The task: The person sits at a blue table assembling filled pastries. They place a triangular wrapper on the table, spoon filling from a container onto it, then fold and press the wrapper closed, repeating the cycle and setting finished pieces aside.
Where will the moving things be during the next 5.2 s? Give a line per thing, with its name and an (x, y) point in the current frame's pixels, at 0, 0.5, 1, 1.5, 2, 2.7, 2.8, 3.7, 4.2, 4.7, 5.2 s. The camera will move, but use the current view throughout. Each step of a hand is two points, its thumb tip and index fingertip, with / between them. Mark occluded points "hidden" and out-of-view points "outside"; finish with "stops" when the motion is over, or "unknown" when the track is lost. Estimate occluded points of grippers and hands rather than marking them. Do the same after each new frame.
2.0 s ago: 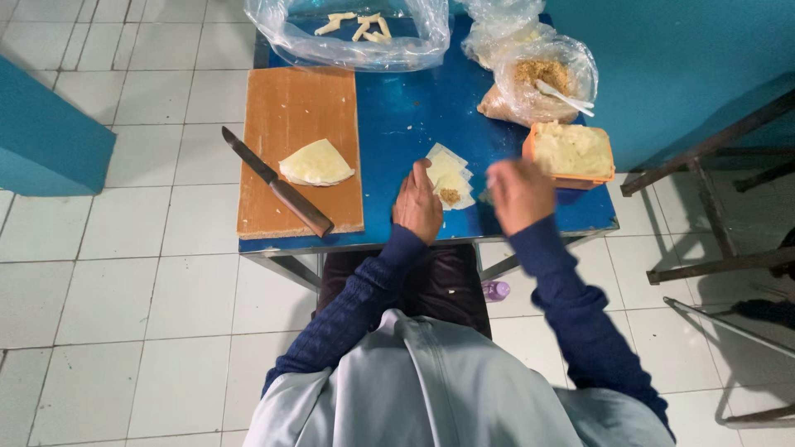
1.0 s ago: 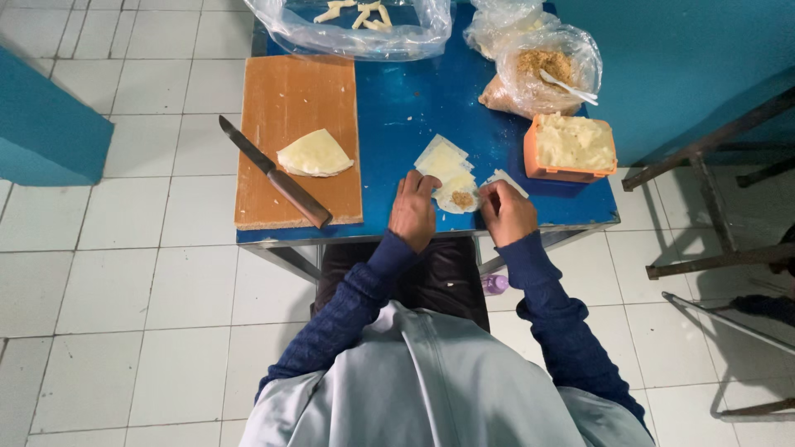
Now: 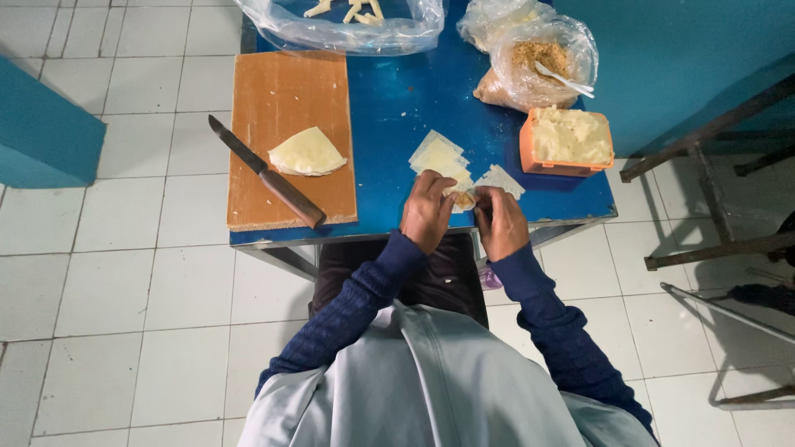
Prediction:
triangular pastry wrapper: (461, 196) (462, 195) (467, 188) (467, 189) (466, 189) (464, 182) (461, 178) (473, 165) hidden hidden hidden
left hand: (451, 199)/(454, 183) (455, 195)/(452, 176) (453, 192)/(461, 188) (460, 196)/(460, 188) (458, 186)/(458, 181) (463, 185)/(460, 180) (458, 189)/(460, 173) (438, 178)/(420, 155) (436, 178)/(417, 161) (432, 178)/(416, 163) (430, 182)/(414, 170)
right hand: (478, 210)/(478, 192) (474, 206)/(473, 201) (478, 193)/(481, 190) (467, 202)/(472, 194) (465, 195)/(475, 190) (468, 189)/(474, 183) (469, 185)/(473, 181) (487, 178)/(481, 141) (461, 13)/outside (577, 93)/(588, 77) (588, 62)/(584, 62)

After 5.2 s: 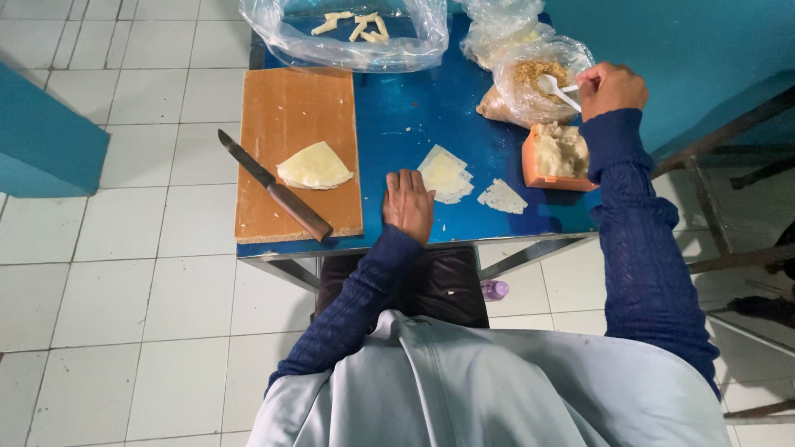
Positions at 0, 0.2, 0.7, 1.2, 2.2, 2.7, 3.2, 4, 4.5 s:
white plastic spoon: (568, 89) (574, 85) (587, 76) (583, 73) (562, 83) (528, 135) (473, 185) (559, 96) (568, 97)
left hand: (433, 194)/(417, 183) (432, 194)/(419, 183) (422, 198)/(424, 187) (431, 194)/(427, 176) (429, 190)/(421, 167) (431, 187)/(420, 166) (436, 185)/(425, 164) (440, 189)/(431, 169) (438, 194)/(438, 187)
right hand: (587, 79)/(583, 79) (598, 72)/(595, 75) (620, 74)/(619, 74) (617, 69)/(615, 62) (589, 80)/(590, 78) (566, 143)/(564, 140) (502, 187)/(501, 183) (586, 113)/(585, 100) (540, 135)/(549, 99)

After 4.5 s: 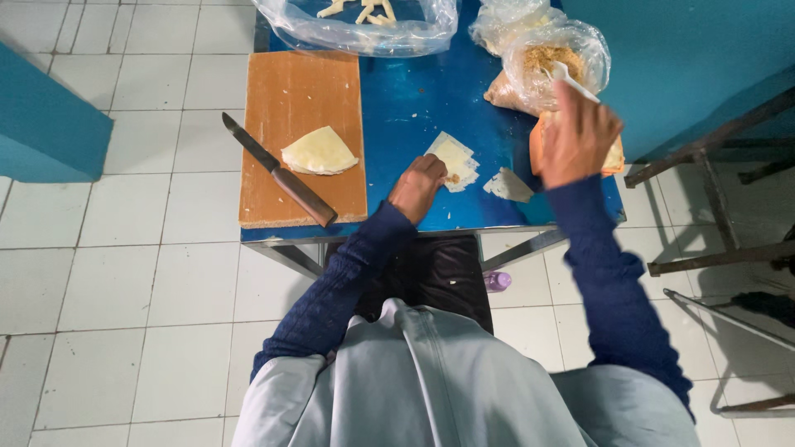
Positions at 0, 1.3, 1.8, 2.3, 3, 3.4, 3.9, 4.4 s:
triangular pastry wrapper: (456, 166) (452, 169) (448, 183) (448, 178) (444, 160) (445, 154) hidden hidden
left hand: (443, 183)/(443, 176) (444, 179)/(443, 176) (443, 189)/(441, 182) (441, 176)/(440, 170) (431, 170)/(430, 162) (430, 168)/(431, 162) (433, 170)/(426, 158) (434, 163)/(429, 158)
right hand: (548, 124)/(558, 87) (461, 176)/(466, 174) (453, 186)/(455, 179) (450, 178)/(456, 173) (467, 162)/(446, 146) (459, 159)/(447, 118) (566, 47)/(567, 29) (601, 69)/(597, 72)

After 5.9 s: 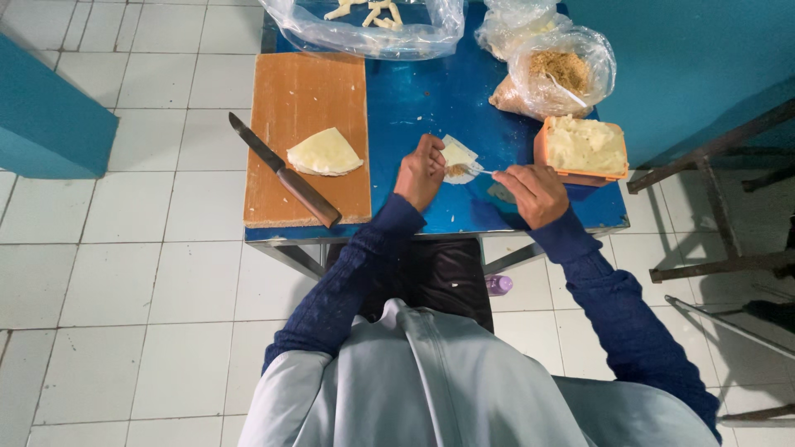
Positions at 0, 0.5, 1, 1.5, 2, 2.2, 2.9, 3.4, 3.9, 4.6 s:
white plastic spoon: (483, 171) (572, 74) (575, 86) stops
triangular pastry wrapper: (457, 160) (458, 162) (457, 162) (457, 164) (454, 162) (454, 162) (452, 159) (453, 157) (453, 152) (457, 141)
left hand: (442, 167)/(440, 148) (442, 174)/(447, 156) (448, 184)/(450, 164) (450, 187)/(451, 165) (453, 189)/(453, 164) (452, 188)/(453, 165) (441, 157)/(445, 158) (446, 158)/(446, 157) (447, 161)/(446, 155) (439, 158)/(430, 145)
right hand: (511, 181)/(498, 172) (589, 83)/(592, 70) (482, 167)/(487, 164) (480, 174)/(473, 159) (470, 175)/(470, 166) (469, 165)/(472, 162) (459, 168)/(460, 162) (455, 166)/(463, 158) (457, 162)/(461, 157) (462, 143)/(449, 97)

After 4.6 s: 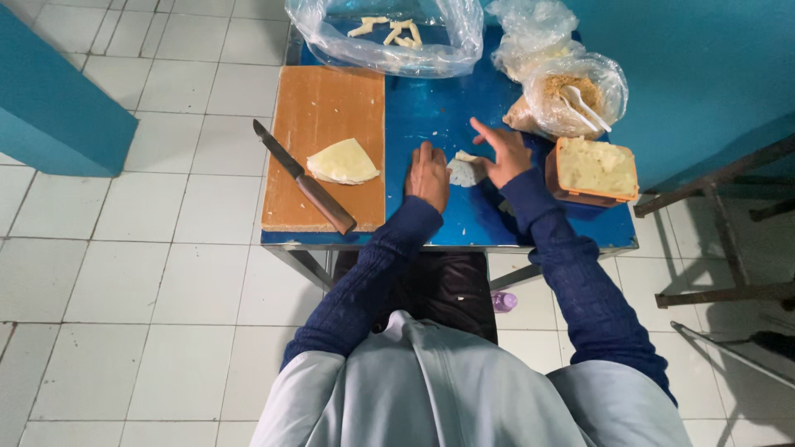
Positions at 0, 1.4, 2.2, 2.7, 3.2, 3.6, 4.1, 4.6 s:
white plastic spoon: (588, 109) (589, 99) (508, 159) (487, 178) (591, 95) (583, 109) stops
left hand: (449, 173)/(441, 160) (445, 173)/(447, 148) (446, 172)/(442, 145) (450, 170)/(448, 143) (450, 184)/(453, 149) (452, 181)/(460, 158) (457, 187)/(461, 170) (460, 192)/(460, 170)
right hand: (473, 159)/(463, 114) (604, 96)/(600, 98) (532, 171)/(523, 167) (499, 188)/(498, 184) (606, 99)/(602, 113) (498, 172)/(492, 166) (480, 160)/(477, 156) (475, 173)/(474, 171)

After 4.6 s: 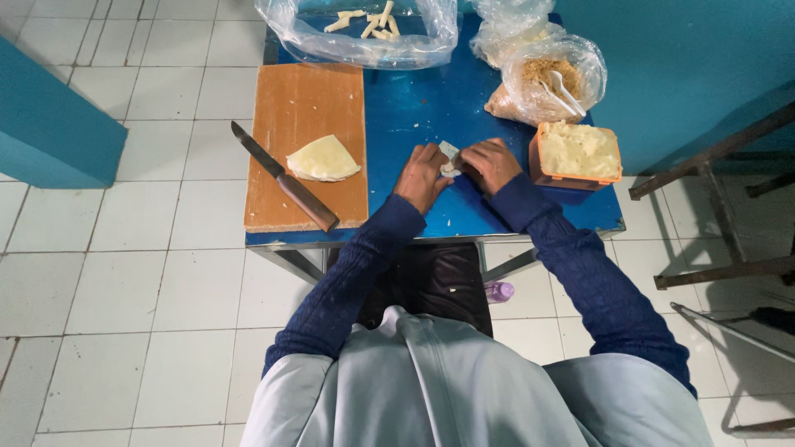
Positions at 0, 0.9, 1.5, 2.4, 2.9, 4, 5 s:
triangular pastry wrapper: (450, 160) (449, 162) (449, 154) (445, 156) (445, 154) (444, 137) hidden
left hand: (449, 183)/(448, 162) (449, 185)/(450, 161) (444, 161)/(446, 155) (444, 166)/(441, 161) (443, 159)/(439, 159) (371, 151)/(362, 132) (351, 155)/(334, 137)
right hand: (463, 164)/(462, 162) (458, 159)/(462, 156) (449, 146)/(455, 144) (451, 162)/(452, 158) (449, 159)/(450, 153) (468, 136)/(441, 111) (361, 160)/(355, 136)

